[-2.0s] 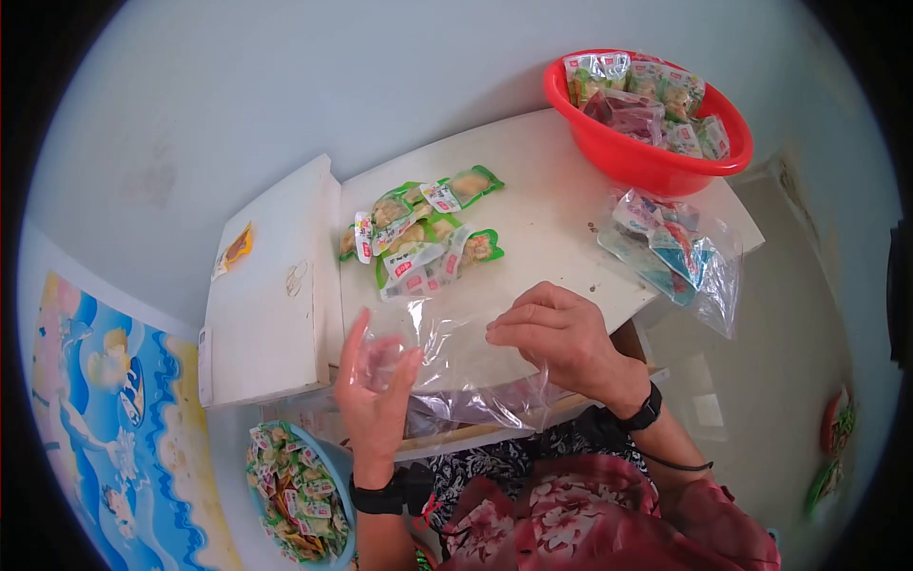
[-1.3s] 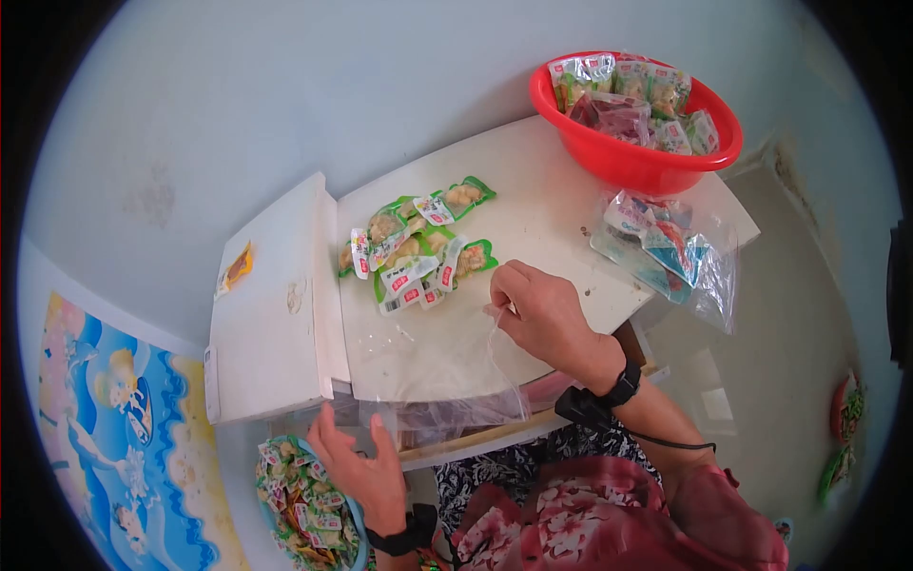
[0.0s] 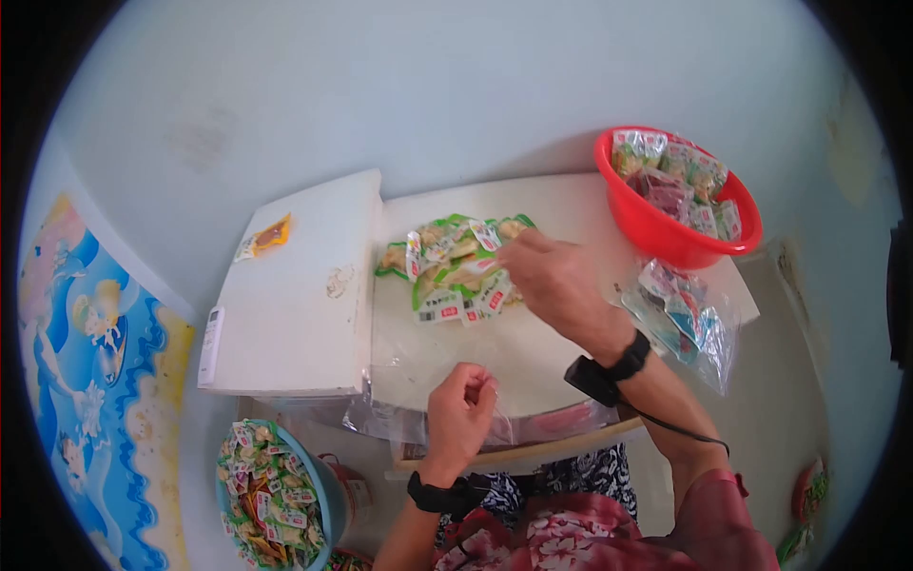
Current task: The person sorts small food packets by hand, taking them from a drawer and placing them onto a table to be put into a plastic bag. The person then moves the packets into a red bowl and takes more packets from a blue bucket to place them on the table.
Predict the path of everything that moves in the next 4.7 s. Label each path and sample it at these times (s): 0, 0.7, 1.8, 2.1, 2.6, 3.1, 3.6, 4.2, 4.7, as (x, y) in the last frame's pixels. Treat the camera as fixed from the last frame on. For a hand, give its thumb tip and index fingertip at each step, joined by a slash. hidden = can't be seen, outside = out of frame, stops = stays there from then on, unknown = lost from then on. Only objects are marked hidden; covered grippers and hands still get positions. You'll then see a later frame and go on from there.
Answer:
clear plastic zip bag: (428, 388) (490, 388) (510, 352) (547, 379) (522, 374) (518, 381) (496, 376) (476, 386) (517, 372)
green-edged snack packet: (475, 271) (576, 371) (576, 366) (551, 400) (536, 395) (523, 383) (515, 373) (497, 375) (528, 369)
left hand: (492, 383)/(486, 381) (524, 373)/(521, 357) (510, 364)/(505, 340) (547, 372)/(548, 345) (531, 375)/(531, 343) (561, 385)/(562, 350) (573, 387)/(575, 348) (555, 384)/(547, 354) (533, 429)/(495, 404)
right hand: (518, 268)/(515, 264) (628, 370)/(622, 370) (623, 378)/(616, 369) (593, 395)/(584, 385) (586, 389)/(589, 351) (567, 409)/(577, 367) (571, 396)/(577, 372) (551, 384)/(548, 369) (564, 383)/(561, 372)

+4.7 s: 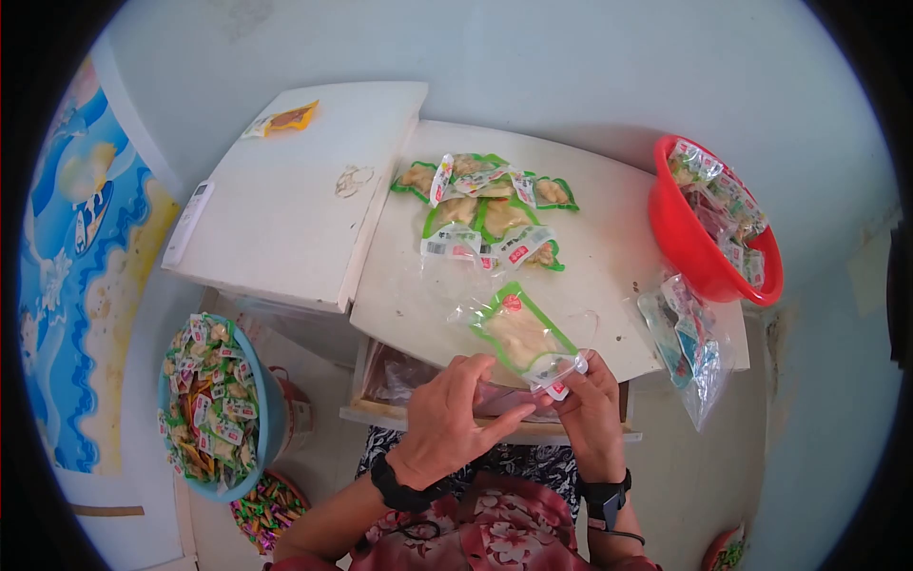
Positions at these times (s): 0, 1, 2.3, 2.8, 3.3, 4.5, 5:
clear plastic zip bag: (521, 340) (503, 366) (538, 351) (518, 354) (539, 343) (533, 345) (540, 345)
green-edged snack packet: (529, 340) (511, 355) (522, 336) (504, 331) (501, 315) stops
left hand: (524, 408)/(496, 369) (546, 447)/(548, 409) (528, 414)/(534, 368) (534, 415)/(553, 408) (586, 377)/(576, 330) (510, 376)/(498, 339) (510, 350)/(504, 319)
right hand: (567, 367)/(566, 355) (560, 360)/(559, 352) (553, 363)/(554, 335) (543, 356)/(535, 338) (560, 347)/(560, 321) (551, 341)/(543, 328) (555, 336)/(553, 330)

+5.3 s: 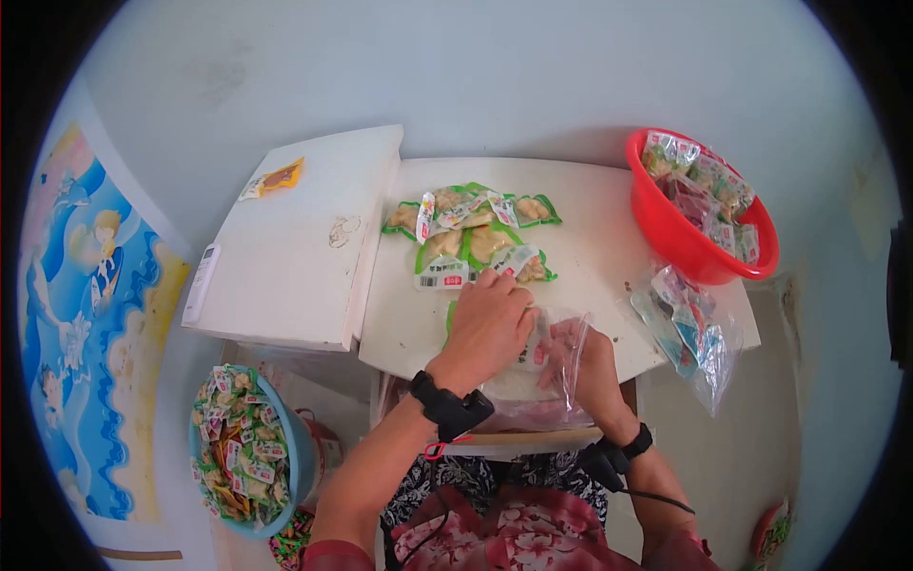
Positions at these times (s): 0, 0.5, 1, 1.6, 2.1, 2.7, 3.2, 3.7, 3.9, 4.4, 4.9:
clear plastic zip bag: (528, 357) (521, 353) (542, 348) (542, 348) (542, 348) (539, 347) (531, 360) (518, 378) (508, 378) (524, 358) (538, 348)
green-edged snack packet: (499, 328) (460, 339) (489, 338) (489, 338) (489, 338) (489, 338) (489, 338) (466, 329) (506, 341) (523, 328) (535, 317)
green-edged snack packet: (442, 258) (442, 258) (449, 247) (492, 243) (607, 293) (641, 372) (567, 371) (522, 389) (504, 387) (522, 380) (530, 363)
left hand: (530, 313)/(526, 304) (535, 310)/(535, 306) (464, 264)/(449, 239) (469, 231)/(466, 235) (597, 363)/(620, 337) (583, 398)/(571, 366) (576, 388)/(579, 384) (521, 360)/(525, 339) (495, 331)/(514, 298) (509, 306)/(508, 302) (530, 295)/(528, 292)
right hand: (544, 340)/(545, 339) (545, 343)/(538, 340) (606, 362)/(601, 354) (628, 373)/(626, 362) (637, 371)/(640, 300) (675, 392)/(659, 380) (608, 375)/(597, 384) (549, 386)/(538, 402) (548, 390)/(540, 401) (575, 375)/(566, 372) (576, 348)/(568, 348)

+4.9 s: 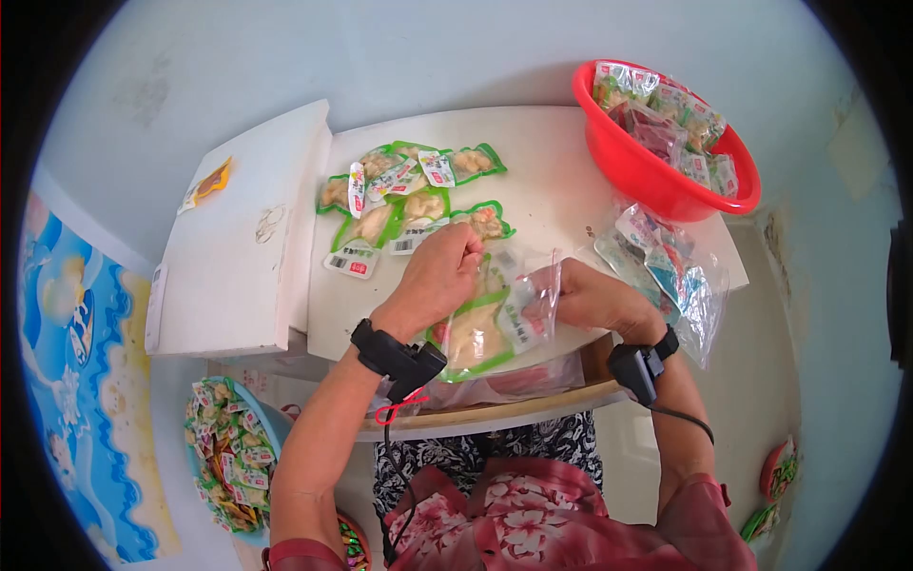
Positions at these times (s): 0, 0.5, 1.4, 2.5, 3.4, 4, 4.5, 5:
clear plastic zip bag: (492, 314) (497, 315) (471, 341) (450, 337) (468, 303) (478, 312) stops
green-edged snack packet: (488, 278) (482, 285) (467, 305) (451, 305) (458, 275) (466, 285) stops
green-edged snack packet: (489, 330) (505, 333) (474, 363) (454, 363) (470, 330) (476, 344) stops
left hand: (474, 257)/(471, 253) (475, 263)/(471, 260) (440, 394)/(403, 316) (407, 374)/(450, 357) (459, 358)/(451, 313) (386, 336)/(377, 300) (366, 237)/(348, 225) (417, 256)/(409, 212)
right hand: (533, 310)/(525, 310) (549, 315)/(549, 317) (525, 348)/(524, 326) (496, 298)/(510, 300) (550, 300)/(552, 286) (562, 334)/(560, 321) (608, 311)/(595, 302) (606, 312)/(595, 305)

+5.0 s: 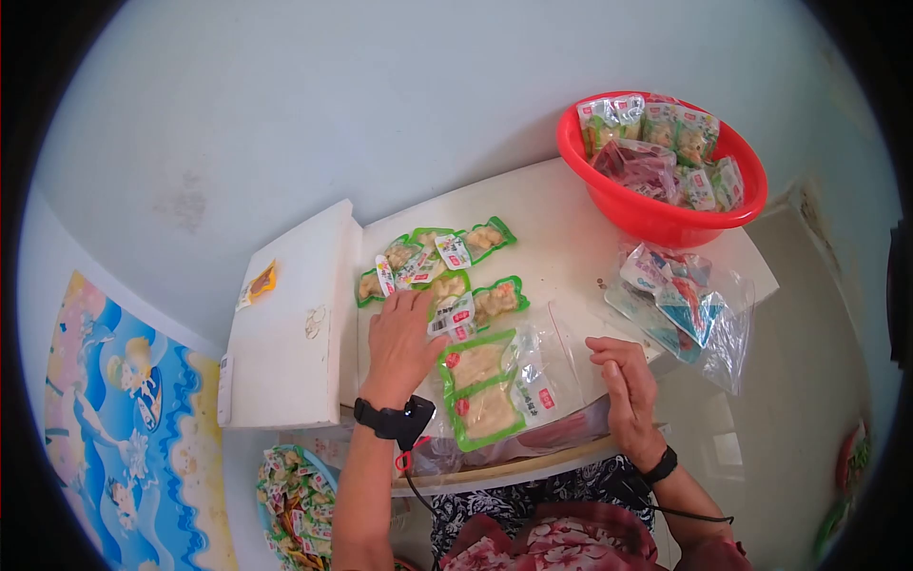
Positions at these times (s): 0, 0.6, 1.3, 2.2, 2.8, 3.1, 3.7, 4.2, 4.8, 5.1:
green-edged snack packet: (489, 358) (489, 358) (489, 358) (484, 363) (472, 365) (461, 367) hidden hidden hidden hidden
green-edged snack packet: (502, 408) (502, 408) (502, 408) (500, 410) (497, 414) (488, 415) (457, 428) (480, 419) (473, 423) (473, 423)
green-edged snack packet: (449, 301) (408, 266) (596, 338) (572, 353) (536, 349) (528, 355) (496, 364) (498, 357) (489, 362) (489, 362)
left hand: (441, 337)/(428, 300) (362, 275)/(363, 273) (582, 442)/(607, 423) (467, 401)/(436, 360) (468, 401)/(438, 358) (471, 400)/(438, 357) (543, 382)/(544, 357) (465, 380)/(460, 355) (406, 334)/(386, 313) (391, 343)/(386, 335)
right hand: (610, 365)/(598, 360) (628, 354)/(611, 352) (638, 384)/(630, 352) (596, 337)/(588, 337) (560, 330)/(572, 331) (559, 341)/(566, 347) (549, 356)/(544, 356) (539, 350)/(543, 342) (588, 364)/(586, 356) (596, 367)/(594, 359)

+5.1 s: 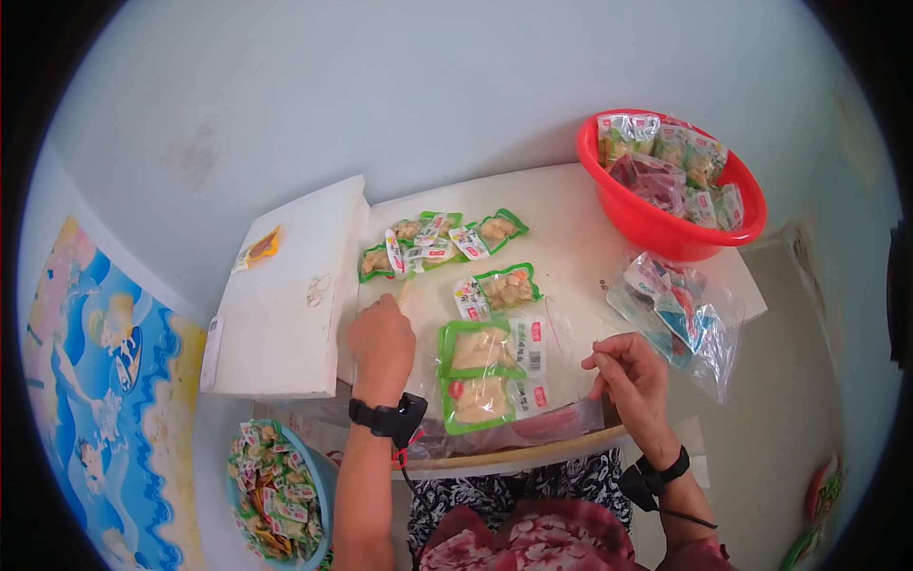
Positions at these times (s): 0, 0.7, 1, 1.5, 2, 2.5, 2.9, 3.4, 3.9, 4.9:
clear plastic zip bag: (499, 368) (499, 368) (499, 368) (512, 370) (524, 368) (509, 373) (504, 380) (507, 377) (507, 369) (495, 368)
green-edged snack packet: (494, 400) (494, 400) (494, 400) (483, 399) (475, 399) (469, 399) hidden hidden hidden hidden
green-edged snack packet: (492, 348) (492, 348) (492, 348) (460, 347) (465, 346) (491, 346) (491, 345) (492, 348) (488, 342) (483, 339)
green-edged snack packet: (399, 297) (524, 505) (565, 484) (630, 341) (578, 377) (536, 384) (507, 393) (510, 395) (510, 388) (507, 387)
left hand: (394, 320)/(390, 312) (528, 459)/(541, 465) (564, 441)/(585, 410) (546, 357)/(555, 347) (564, 359)/(571, 353) (446, 426)/(432, 369) (463, 437)/(446, 387) (468, 428)/(439, 381) (463, 427)/(448, 382) (458, 382)/(447, 377)
right hand: (600, 358)/(598, 351) (552, 456)/(527, 429) (601, 464)/(594, 434) (650, 347)/(656, 327) (586, 365)/(577, 350) (556, 375)/(555, 351) (526, 386)/(531, 359) (556, 366)/(555, 349) (537, 333)/(540, 327) (537, 318)/(540, 313)

